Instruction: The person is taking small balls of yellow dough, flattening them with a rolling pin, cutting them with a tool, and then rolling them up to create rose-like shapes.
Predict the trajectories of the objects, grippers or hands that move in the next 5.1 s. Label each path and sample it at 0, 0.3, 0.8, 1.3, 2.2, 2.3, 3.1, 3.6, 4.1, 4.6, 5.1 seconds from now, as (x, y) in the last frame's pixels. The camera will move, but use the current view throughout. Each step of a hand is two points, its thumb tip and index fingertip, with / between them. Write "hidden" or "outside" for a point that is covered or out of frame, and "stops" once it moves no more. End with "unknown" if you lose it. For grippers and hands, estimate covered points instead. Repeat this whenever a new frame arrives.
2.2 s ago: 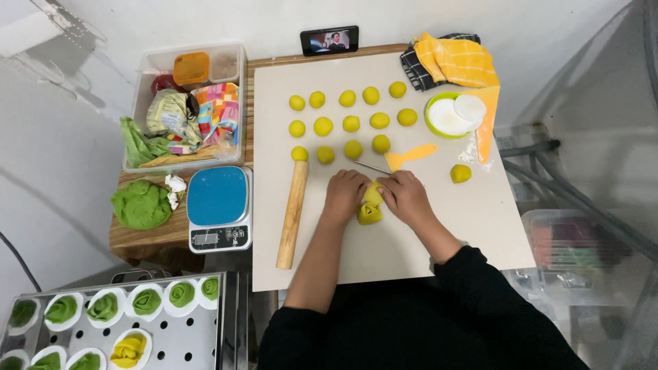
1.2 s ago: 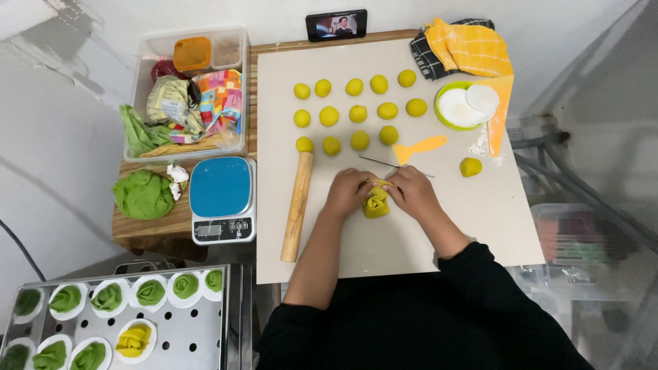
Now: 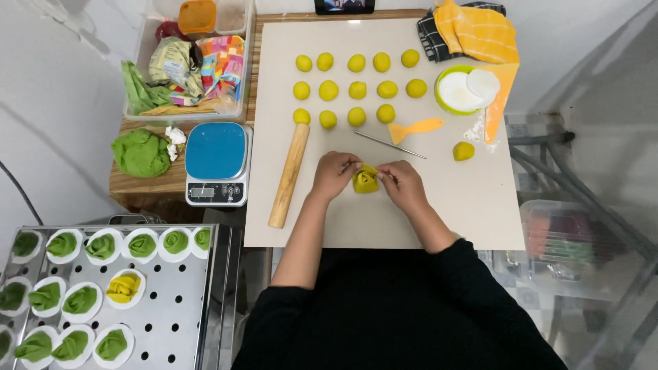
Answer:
left hand: (359, 162)/(361, 162) (358, 167)/(360, 166) (357, 167)/(358, 166) (357, 166)/(358, 166) (356, 166)/(357, 166) (356, 167)/(357, 167) (352, 169)/(354, 166) (350, 171)/(351, 173) (350, 174)/(350, 174) (351, 175)/(343, 166) (351, 175)/(342, 166)

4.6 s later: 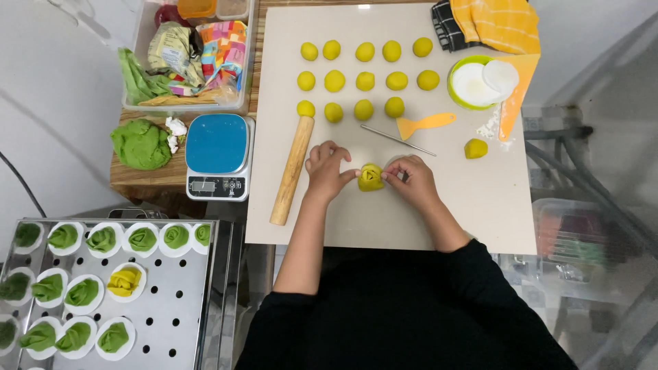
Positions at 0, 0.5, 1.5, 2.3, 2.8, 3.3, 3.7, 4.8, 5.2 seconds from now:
small orange plastic spatula: (424, 123) (424, 123) (424, 123) (424, 123) (424, 123) (423, 125) (433, 111) (396, 181) (387, 183)
left hand: (357, 173)/(349, 164) (357, 173)/(348, 163) (355, 193)/(360, 176) (342, 190)/(345, 194) (352, 185)/(350, 191) (353, 186)/(351, 185) (351, 184)/(350, 183) unknown
right hand: (383, 176)/(388, 174) (384, 175)/(388, 174) (390, 170)/(391, 169) (405, 164)/(401, 161) (428, 143)/(428, 123) (435, 128)/(434, 118) (445, 125)/(445, 112) (398, 178)/(396, 177) (387, 179)/(381, 174)

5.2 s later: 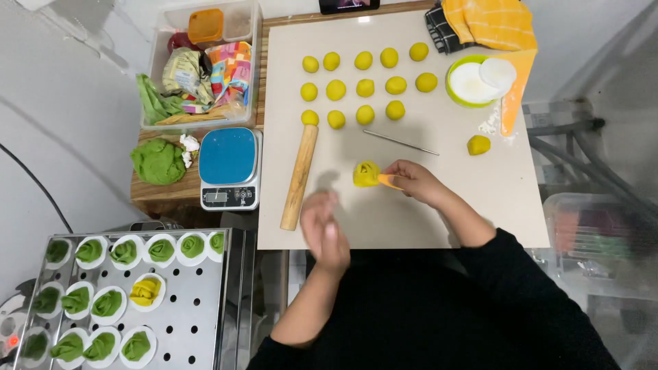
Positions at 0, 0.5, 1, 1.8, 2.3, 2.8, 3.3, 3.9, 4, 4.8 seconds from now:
yellow dough rose: (366, 174) (370, 174) (374, 174) (375, 171) (379, 170) (358, 169) (375, 183) (384, 186) (387, 185) (379, 184)
small orange plastic spatula: (391, 182) (395, 177) (391, 166) (407, 167) stops
round white paper liner: (498, 73) (498, 73) (498, 73) (498, 73) (496, 69) (391, 171) (387, 187) (384, 187) (382, 185) (372, 188)
left hand: (333, 238)/(338, 225) (333, 175)/(368, 160) (331, 174)/(368, 158) (337, 174)/(369, 160) (339, 173)/(372, 159) (326, 178)/(350, 159) (339, 185)/(369, 170) (361, 191)/(369, 172) (364, 192)/(363, 172) (365, 199)/(365, 191)
right hand: (391, 178)/(385, 175) (396, 178)/(389, 174) (405, 175)/(400, 170) (441, 149)/(442, 142) (489, 85)/(498, 73) (401, 178)/(402, 180) (370, 203)/(387, 160) (378, 200)/(399, 161) (380, 198)/(402, 160) (372, 195)/(382, 162)

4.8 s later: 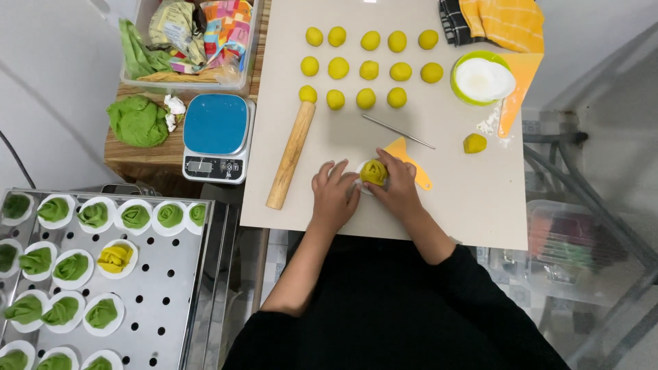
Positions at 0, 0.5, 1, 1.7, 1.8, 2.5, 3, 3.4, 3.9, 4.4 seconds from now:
wooden rolling pin: (291, 155) (291, 155) (291, 155) (291, 155) (290, 155) (395, 174) (437, 193) (436, 192) (431, 191) (430, 190)
left hand: (357, 187)/(358, 178) (357, 187)/(357, 177) (359, 187)/(357, 170) (340, 179)/(331, 160) (318, 172)/(303, 152) (370, 199)/(365, 179) (369, 194)/(370, 169) (374, 195)/(374, 157) stops
right hand: (364, 183)/(378, 150) (364, 187)/(378, 153) (378, 194)/(395, 159) (390, 188)/(395, 166) (390, 187)/(394, 166) (403, 202)/(392, 174) (447, 184)/(424, 194) (448, 172)/(426, 195) (442, 173)/(421, 195) (440, 173)/(419, 194)

